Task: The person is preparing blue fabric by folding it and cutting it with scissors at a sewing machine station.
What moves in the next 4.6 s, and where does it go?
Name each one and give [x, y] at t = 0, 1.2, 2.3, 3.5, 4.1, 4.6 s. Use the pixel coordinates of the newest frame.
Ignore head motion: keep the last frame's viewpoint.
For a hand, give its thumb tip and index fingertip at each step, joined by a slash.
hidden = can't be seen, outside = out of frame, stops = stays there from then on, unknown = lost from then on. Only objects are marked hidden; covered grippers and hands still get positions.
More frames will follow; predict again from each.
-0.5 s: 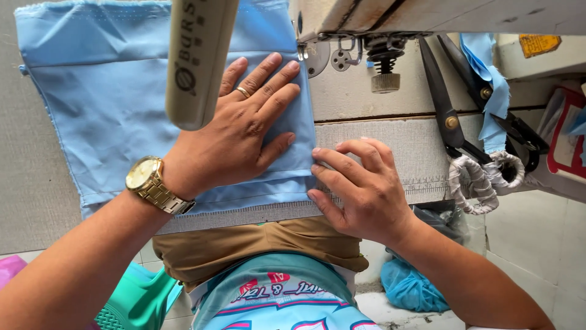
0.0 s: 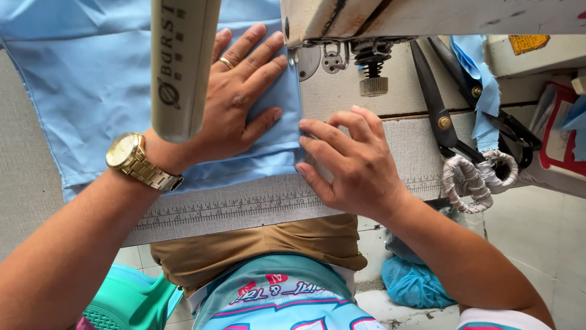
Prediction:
large light blue folded fabric: [146, 81] [141, 77] [141, 77] [141, 64] [117, 39] [115, 35]
left hand: [281, 112]/[287, 59] [288, 138]/[282, 122] [286, 121]/[270, 126] [265, 135]/[281, 108] [267, 95]/[268, 65] [266, 90]/[274, 48]
right hand: [297, 161]/[302, 144] [296, 142]/[294, 120] [293, 116]/[291, 119] [293, 126]/[293, 104] [445, 90]/[446, 74] [547, 108]/[572, 89]

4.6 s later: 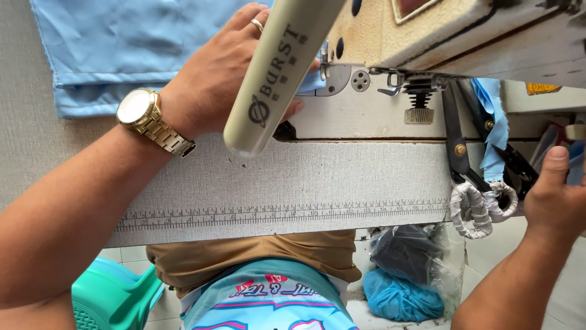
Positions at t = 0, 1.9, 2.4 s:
large light blue folded fabric: [165, 32] outside outside
black scissors with white-wrapped handles: [461, 159] [460, 165] [399, 211]
left hand: [305, 103]/[320, 64] [149, 75]/[115, 3] [139, 187]/[99, 132]
right hand: [554, 149]/[579, 133] [474, 222]/[495, 183] [424, 254]/[415, 222]

